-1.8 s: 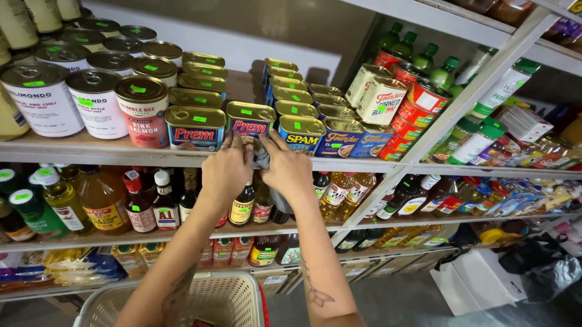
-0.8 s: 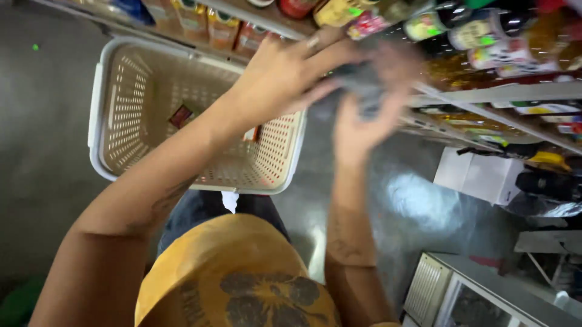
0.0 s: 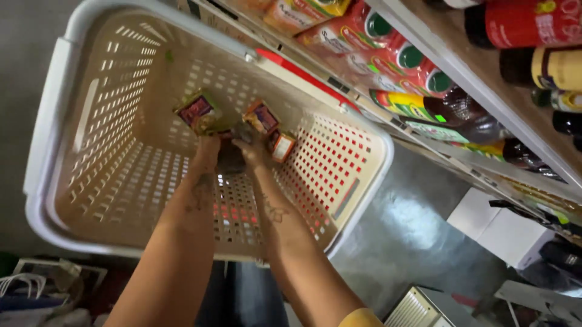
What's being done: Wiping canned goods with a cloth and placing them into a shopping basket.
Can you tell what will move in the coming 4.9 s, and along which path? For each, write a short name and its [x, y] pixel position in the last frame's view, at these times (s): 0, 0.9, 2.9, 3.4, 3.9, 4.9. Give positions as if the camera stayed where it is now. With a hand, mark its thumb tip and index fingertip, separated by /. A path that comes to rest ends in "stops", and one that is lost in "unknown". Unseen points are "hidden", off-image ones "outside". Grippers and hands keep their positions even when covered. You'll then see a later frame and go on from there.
gray cloth: [234, 148] [372, 224] hidden hidden hidden outside
green-sided Prem can: [218, 129] [309, 169] outside hidden hidden outside
left hand: [221, 123]/[215, 126] [336, 179]/[352, 134] unknown
right hand: [230, 138]/[240, 121] [335, 210]/[386, 165] unknown

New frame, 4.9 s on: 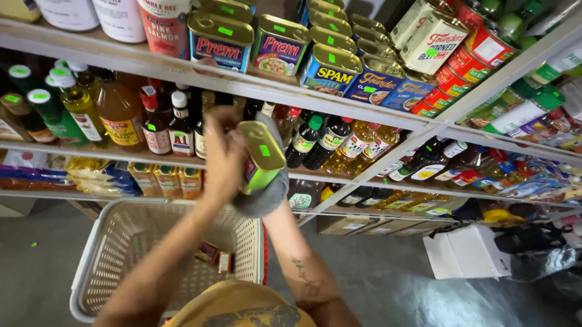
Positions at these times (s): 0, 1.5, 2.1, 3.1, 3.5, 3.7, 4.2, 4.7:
gray cloth: [264, 195] [243, 126] [312, 152] [314, 73] [293, 102] [289, 101] [285, 98] [282, 93]
green-sided Prem can: [280, 45] [280, 45] [280, 45] [280, 45] [280, 45] [280, 45] [282, 22] [280, 19]
green-sided Prem can: [260, 156] [237, 151] [291, 125] [286, 52] [286, 52] [285, 47] [282, 42] [279, 41]
left hand: [246, 140]/[231, 113] [226, 154]/[239, 129] [278, 142]/[258, 101] [277, 70]/[264, 43] [285, 92]/[274, 68] [284, 89]/[273, 65] [282, 82]/[270, 61] [282, 75]/[264, 48]
right hand: [259, 138]/[269, 119] [249, 139]/[245, 123] [279, 151]/[294, 151] [301, 79]/[320, 77] [287, 115]/[295, 77] [285, 113]/[294, 75] [282, 109]/[290, 70] [278, 95]/[289, 70]

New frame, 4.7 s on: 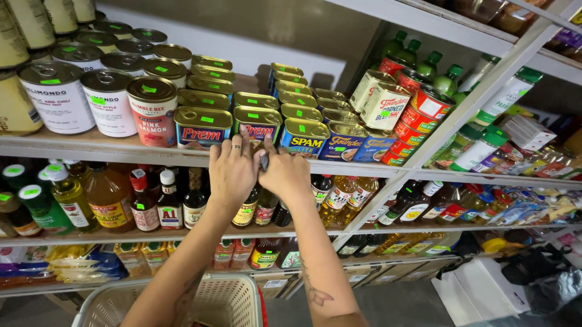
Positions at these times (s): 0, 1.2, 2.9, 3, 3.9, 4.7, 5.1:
gray cloth: [264, 161] [266, 165] [197, 295] [200, 262] [189, 205] [254, 213] [251, 197]
green-sided Prem can: [256, 103] hidden hidden hidden [254, 79] stops
green-sided Prem can: [256, 125] [252, 132] hidden hidden [255, 106] stops
green-sided Prem can: hidden hidden [164, 307] [160, 284] [175, 201] [217, 195] [233, 204]
left hand: [262, 148]/[244, 127] [256, 156]/[255, 139] [178, 324]/[156, 307] [173, 304]/[149, 280] [173, 204]/[149, 195] [236, 213]/[197, 171] [227, 196]/[235, 168]
right hand: [260, 163]/[268, 141] [271, 172]/[278, 164] [194, 284]/[209, 280] [198, 261]/[209, 257] [177, 226]/[191, 197] [240, 228]/[262, 203] [246, 216]/[252, 196]

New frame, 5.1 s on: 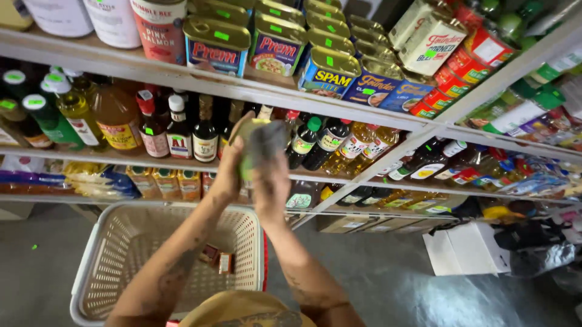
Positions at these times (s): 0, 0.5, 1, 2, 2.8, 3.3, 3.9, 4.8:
gray cloth: [266, 145] [255, 127] [297, 133] [267, 171] [277, 144] [296, 137] [290, 127] [303, 128]
green-sided Prem can: [247, 150] [242, 157] [274, 153] [246, 150] [242, 149] [258, 137] [255, 135] [305, 72]
left hand: [243, 141]/[251, 114] [220, 127]/[255, 133] [292, 194]/[262, 116] [227, 132]/[234, 126] [212, 129]/[247, 126] [283, 171]/[252, 125] [272, 160]/[250, 121] [281, 89]/[275, 55]
right hand: [259, 163]/[267, 144] [251, 146]/[252, 121] [298, 143]/[290, 142] [266, 141]/[270, 136] [276, 140]/[267, 133] [291, 134]/[290, 131] [291, 134]/[292, 125] [293, 95]/[334, 72]

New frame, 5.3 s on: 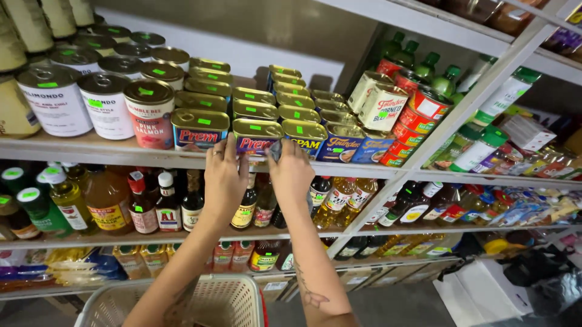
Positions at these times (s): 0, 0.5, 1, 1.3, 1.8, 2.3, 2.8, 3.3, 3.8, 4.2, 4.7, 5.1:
gray cloth: [274, 152] [271, 160] [271, 162] [270, 162] [268, 161] [270, 159] [267, 158] [264, 161] [262, 155] stops
green-sided Prem can: [255, 112] [255, 112] [255, 112] [255, 112] [255, 112] [255, 112] [255, 112] [255, 112] [255, 112] [255, 112] [248, 98] [249, 100]
green-sided Prem can: [256, 139] [252, 134] [253, 133] [252, 131] [251, 131] [254, 132] [251, 128] [249, 127] [248, 127] [249, 123] stops
left hand: [246, 157]/[233, 136] [262, 169]/[250, 150] [263, 167]/[240, 144] [263, 165]/[239, 144] [257, 159]/[242, 143] [246, 130]/[252, 128] [246, 129]/[251, 124] [244, 129]/[250, 122] [256, 142]/[245, 140] [255, 144]/[245, 136] [252, 147]/[242, 126] [254, 148]/[241, 125]
right hand: [264, 158]/[283, 145] [264, 159]/[275, 153] [268, 166]/[273, 148] [268, 166]/[271, 146] [268, 165]/[273, 142] [267, 164]/[273, 133] [265, 163]/[270, 135] [263, 162]/[270, 133] [261, 163]/[263, 139] [260, 160]/[262, 138] [261, 152]/[264, 131] [260, 153]/[265, 132]

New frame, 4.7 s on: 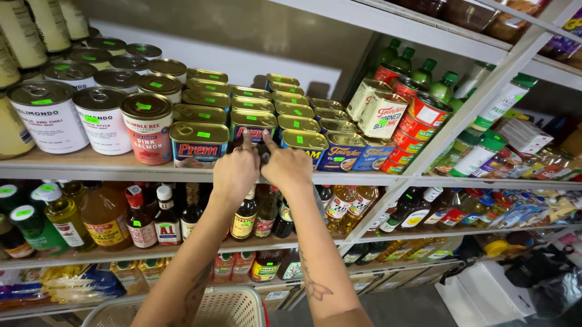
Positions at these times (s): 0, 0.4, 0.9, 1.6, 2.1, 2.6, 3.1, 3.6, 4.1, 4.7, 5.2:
gray cloth: [264, 155] [264, 157] [262, 158] [261, 221] outside outside [216, 309] [220, 234] [234, 218] [244, 230] [241, 224]
green-sided Prem can: [253, 127] [253, 127] [252, 131] [224, 140] stops
orange-sided Prem can: hidden hidden hidden [205, 325] [205, 324] [205, 323] [205, 323] [211, 262] [201, 224] [206, 230] [212, 242]
left hand: [254, 153]/[243, 132] [256, 154]/[242, 131] [250, 157]/[233, 126] [221, 221]/[230, 210] outside outside [202, 322]/[199, 311] [218, 270]/[197, 250] [206, 232]/[180, 223] [182, 219]/[181, 206] [200, 250]/[199, 218]
right hand: [264, 158]/[266, 137] [263, 160]/[267, 138] [262, 162]/[264, 143] [252, 216]/[254, 200] outside/[239, 325] outside/[238, 312] [215, 325]/[207, 284] [217, 221]/[220, 216] [232, 239]/[236, 219] [237, 218]/[252, 210] [243, 224]/[241, 217]

